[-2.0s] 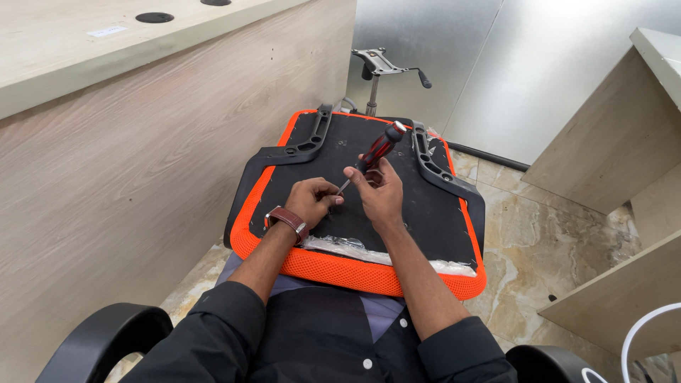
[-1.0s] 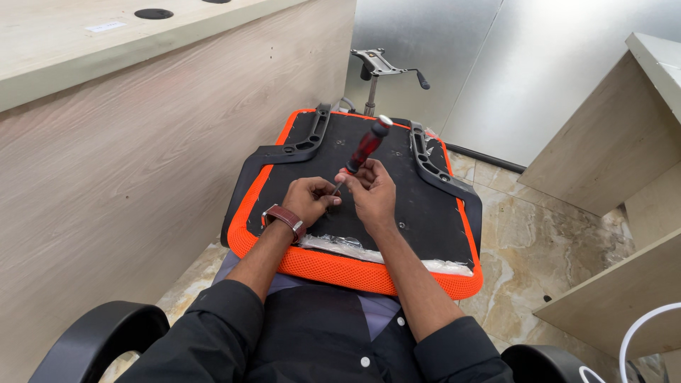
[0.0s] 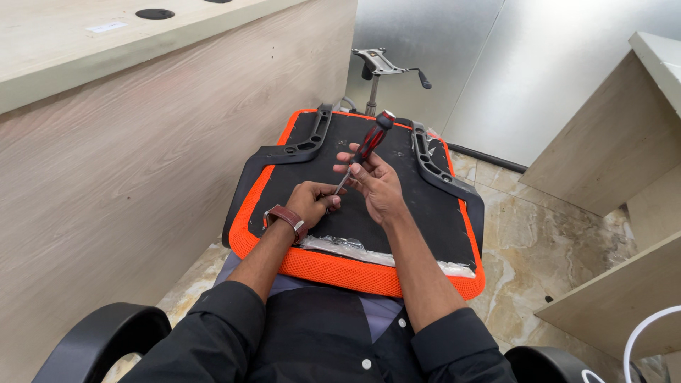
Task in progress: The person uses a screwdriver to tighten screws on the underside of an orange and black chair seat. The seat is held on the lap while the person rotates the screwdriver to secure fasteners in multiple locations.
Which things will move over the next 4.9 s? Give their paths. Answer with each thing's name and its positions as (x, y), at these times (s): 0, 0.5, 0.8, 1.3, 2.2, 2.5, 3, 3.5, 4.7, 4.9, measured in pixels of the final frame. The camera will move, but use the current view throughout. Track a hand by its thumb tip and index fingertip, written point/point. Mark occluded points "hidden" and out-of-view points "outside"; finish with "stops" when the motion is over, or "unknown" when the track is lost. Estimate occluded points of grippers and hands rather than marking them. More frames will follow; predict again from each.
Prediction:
right hand: (352, 167)/(352, 150) (354, 166)/(350, 154) (339, 174)/(349, 165) (346, 170)/(358, 165) (350, 173)/(349, 157) (338, 176)/(351, 164) stops

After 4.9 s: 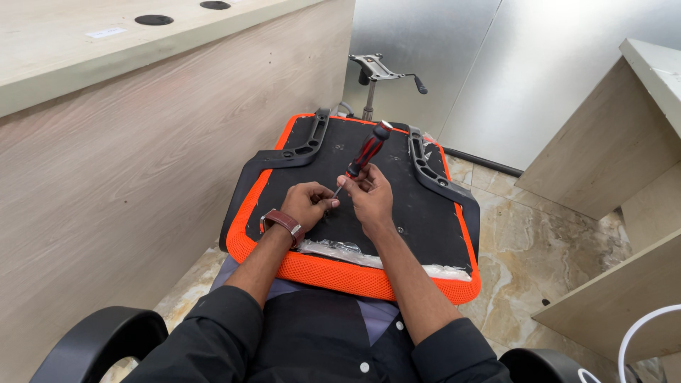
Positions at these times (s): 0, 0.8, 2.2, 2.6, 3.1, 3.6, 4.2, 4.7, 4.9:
right hand: (339, 179)/(348, 169) (339, 180)/(344, 159) (338, 181)/(345, 170) (340, 181)/(344, 163) (338, 182)/(342, 162) (335, 179)/(345, 157) (343, 181)/(357, 153) (336, 182)/(346, 169) (345, 179)/(349, 160)

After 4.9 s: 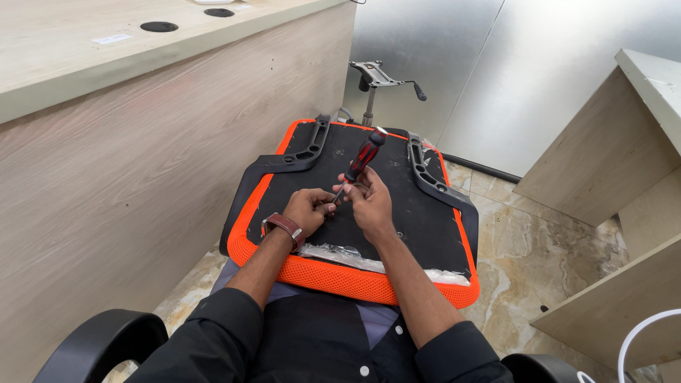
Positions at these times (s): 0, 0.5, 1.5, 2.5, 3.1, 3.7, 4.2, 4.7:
right hand: (346, 185)/(349, 166) (338, 184)/(346, 161) (336, 184)/(342, 162) (338, 174)/(339, 160) (344, 181)/(344, 163) stops

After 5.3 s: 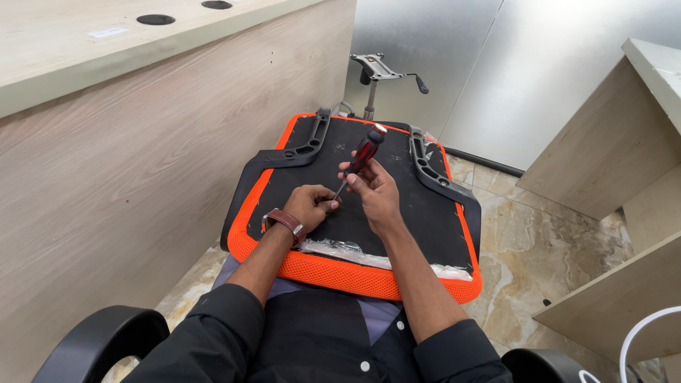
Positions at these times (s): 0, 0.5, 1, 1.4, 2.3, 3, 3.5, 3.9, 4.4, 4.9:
left hand: (338, 206)/(338, 201) (337, 205)/(338, 201) (338, 204)/(337, 198) (336, 207)/(337, 199) (341, 214)/(341, 212) (346, 228)/(342, 220) (336, 234)/(340, 219) stops
right hand: (349, 176)/(352, 155) (350, 174)/(355, 156) (348, 175)/(356, 153) (343, 173)/(353, 163) (335, 171)/(342, 157) (341, 179)/(341, 160) (343, 179)/(347, 159) (341, 179)/(345, 157) (347, 182)/(360, 155) (353, 176)/(360, 156)

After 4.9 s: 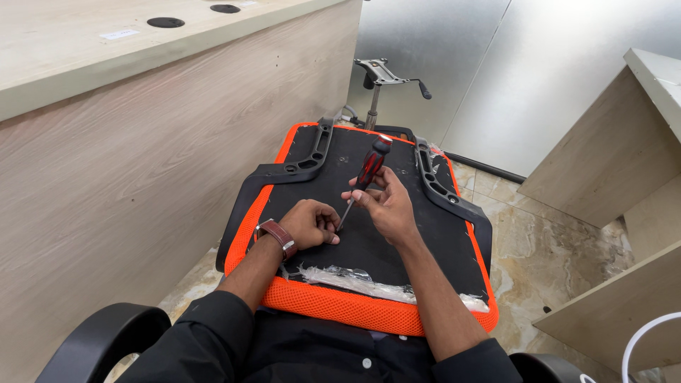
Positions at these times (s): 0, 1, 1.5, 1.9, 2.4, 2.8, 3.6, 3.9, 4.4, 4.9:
red and black screwdriver: (363, 181) (362, 184) (360, 181) (360, 180) (352, 171) (349, 174) (352, 177) (353, 178) (360, 180) (355, 178)
left hand: (337, 244)/(338, 231) (337, 243)/(337, 228) (344, 229)/(343, 215) (343, 226)/(343, 220) (343, 216)/(343, 209) (341, 221)/(335, 217) (339, 217)/(340, 215) (345, 220)/(337, 216) stops
right hand: (355, 191)/(363, 170) (350, 194)/(362, 171) (344, 197)/(357, 172) (359, 191)/(358, 163) (339, 183)/(343, 167) (338, 188)/(342, 168) (349, 189)/(347, 165) (336, 192)/(344, 177) (343, 190)/(351, 175) (351, 192)/(349, 168)

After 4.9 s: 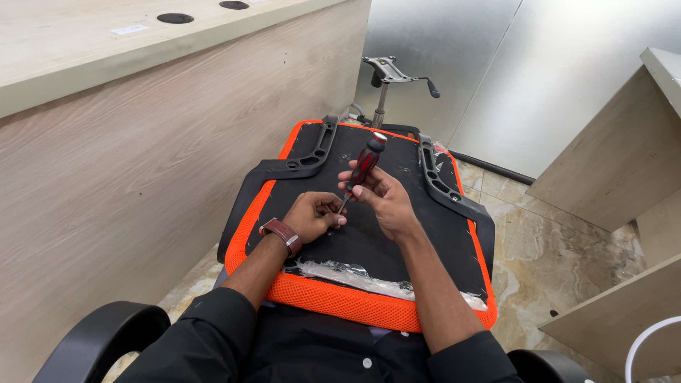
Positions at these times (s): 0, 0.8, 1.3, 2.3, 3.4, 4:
right hand: (354, 190)/(352, 166) (341, 193)/(353, 182) (344, 196)/(351, 178) (354, 191)/(357, 162) (343, 191)/(350, 180) (344, 194)/(351, 180)

